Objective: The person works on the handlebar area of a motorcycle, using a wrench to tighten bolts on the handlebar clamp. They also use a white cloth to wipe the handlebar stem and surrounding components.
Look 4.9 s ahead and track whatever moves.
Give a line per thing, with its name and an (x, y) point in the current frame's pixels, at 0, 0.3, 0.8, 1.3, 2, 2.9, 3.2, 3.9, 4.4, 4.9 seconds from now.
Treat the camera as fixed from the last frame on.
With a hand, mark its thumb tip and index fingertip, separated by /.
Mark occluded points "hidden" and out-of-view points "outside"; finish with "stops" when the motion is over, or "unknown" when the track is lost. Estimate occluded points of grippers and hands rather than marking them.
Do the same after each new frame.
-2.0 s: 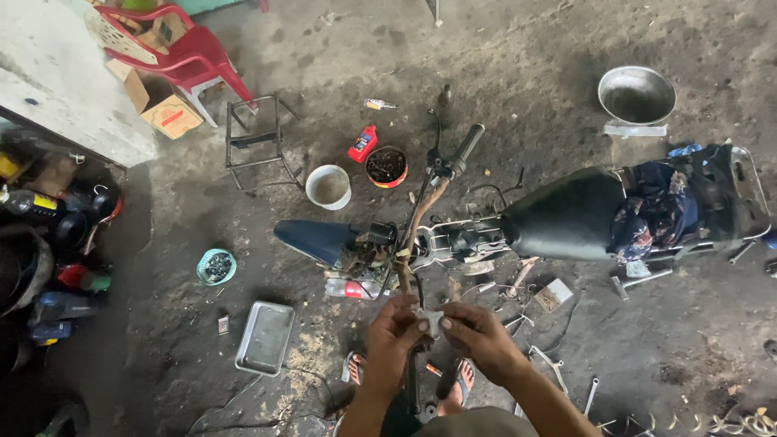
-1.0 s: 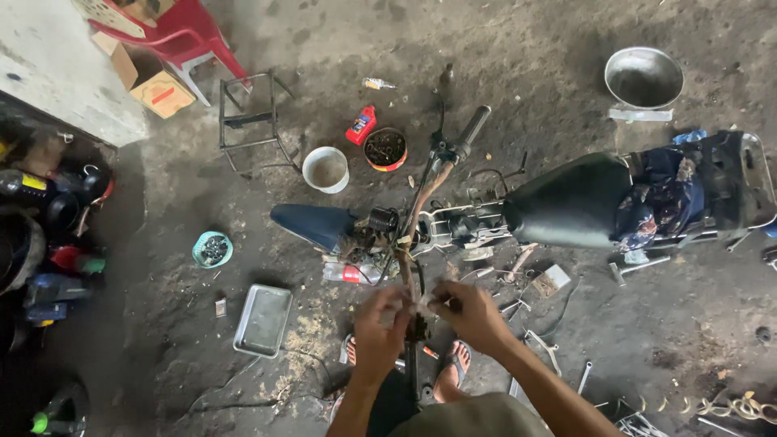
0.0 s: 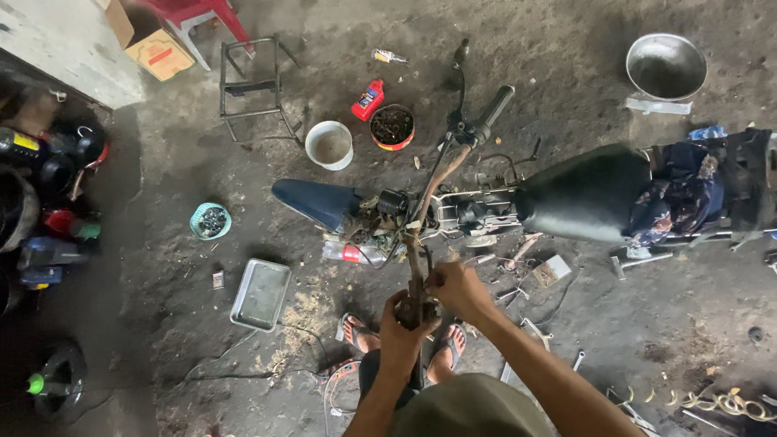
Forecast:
dark-handled screwdriver: hidden hidden hidden (475, 338) hidden hidden (497, 397) (471, 326) (459, 316) (460, 309)
rusty motorcycle handlebar: (413, 228) (412, 225) (413, 226) (411, 226) (416, 225) (440, 224) (448, 223) (439, 225) (441, 223) (445, 221)
left hand: (437, 320)/(410, 293) (436, 318)/(407, 292) (435, 317)/(408, 294) (432, 318)/(410, 297) (405, 309)/(407, 298) (403, 313)/(421, 315) (408, 312)/(434, 321) (398, 314)/(418, 318) (398, 315)/(415, 313) (400, 312)/(417, 307)
right hand: (429, 286)/(431, 282) (427, 290)/(428, 284) (425, 289)/(424, 280) (447, 289)/(444, 287) (435, 306)/(433, 321) (429, 326)/(429, 318) (484, 315)/(474, 321) (461, 325)/(458, 318) (452, 318)/(448, 311) (452, 314)/(449, 304)

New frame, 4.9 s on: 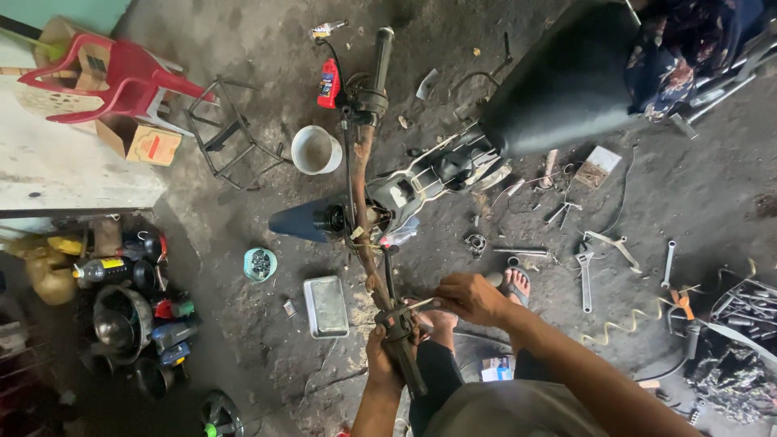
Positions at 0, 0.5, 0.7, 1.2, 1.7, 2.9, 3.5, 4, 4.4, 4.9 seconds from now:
left hand: (377, 325)/(405, 306) (376, 327)/(404, 309) (376, 328)/(404, 310) (376, 327)/(401, 310) (377, 328)/(405, 307) (378, 327)/(405, 313) (378, 325)/(402, 314) (379, 327)/(408, 313) (378, 327)/(405, 313) (387, 328)/(404, 325)
right hand: (438, 304)/(434, 293) (435, 301)/(430, 295) (433, 303)/(431, 295) (428, 307)/(425, 298) (428, 305)/(427, 297) (421, 307)/(415, 302) (422, 305)/(417, 297) (421, 306)/(416, 300) (420, 307)/(420, 303) (436, 309)/(431, 305)

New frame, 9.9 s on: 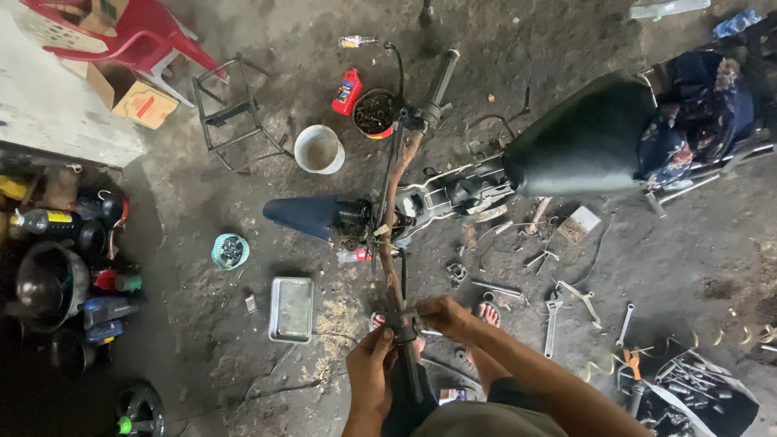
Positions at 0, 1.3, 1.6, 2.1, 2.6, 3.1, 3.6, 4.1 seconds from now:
right hand: (422, 322)/(417, 318) (426, 317)/(416, 307) (432, 316)/(420, 307) (430, 315)/(413, 299) (431, 311)/(419, 298) (427, 320)/(414, 302) (434, 312)/(419, 303) (435, 313)/(423, 307)

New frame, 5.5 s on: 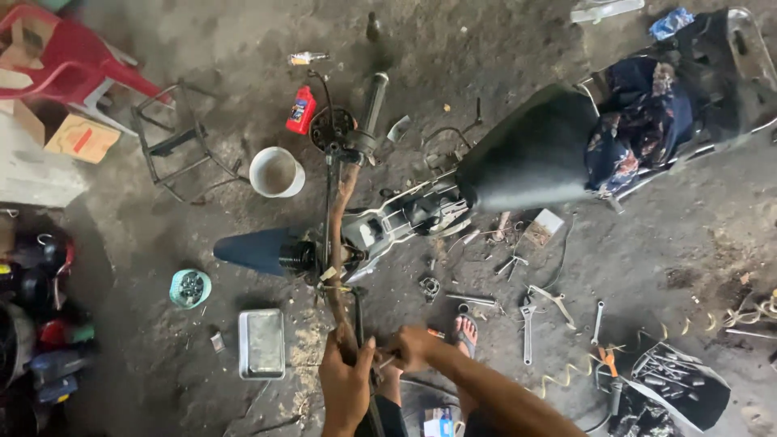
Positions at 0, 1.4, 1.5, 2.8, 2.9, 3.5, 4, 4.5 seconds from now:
dark-handled screwdriver: (402, 356) (399, 354) (399, 358) hidden hidden (409, 346) (410, 343) (411, 335)
left hand: (372, 340)/(358, 337) (364, 338)/(356, 334) (363, 340)/(352, 330) (365, 345)/(355, 332) (364, 345)/(352, 330) (353, 330)/(355, 325) (360, 327)/(366, 323) (355, 326)/(364, 321)
right hand: (388, 359)/(388, 351) (379, 356)/(386, 351) (381, 357)/(387, 353) (397, 379)/(392, 371) (400, 382)/(393, 370) (405, 339)/(411, 340) (397, 334)/(403, 334) (402, 331)/(408, 326)

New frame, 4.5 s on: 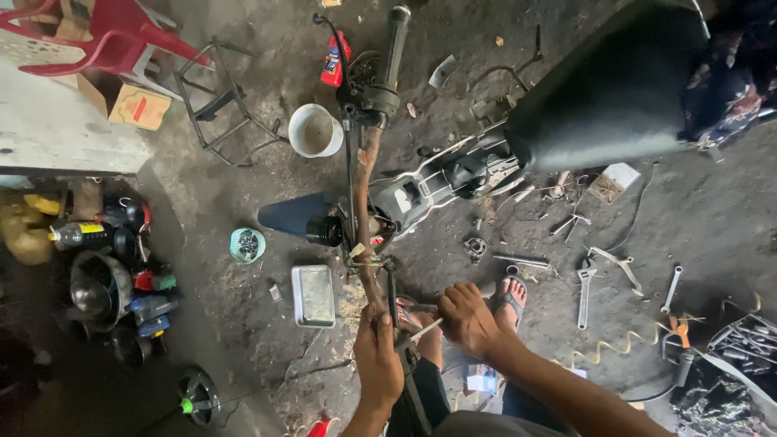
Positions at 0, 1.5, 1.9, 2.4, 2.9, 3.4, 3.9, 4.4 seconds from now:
dark-handled screwdriver: (447, 317) (441, 329) (445, 329) (460, 331) (463, 322) stops
left hand: (383, 314)/(394, 306) (380, 321)/(387, 308) (411, 335)/(400, 314) (410, 338)/(402, 317) (395, 313)/(399, 317) (392, 321)/(393, 324) (393, 319)/(396, 318) (392, 317)/(391, 315)
right hand: (438, 312)/(444, 308) (430, 335)/(435, 331) (427, 335)/(429, 322) (451, 333)/(456, 313) (469, 318)/(467, 314) (467, 322)/(465, 319) (468, 323)/(467, 321) (462, 327)/(462, 321)

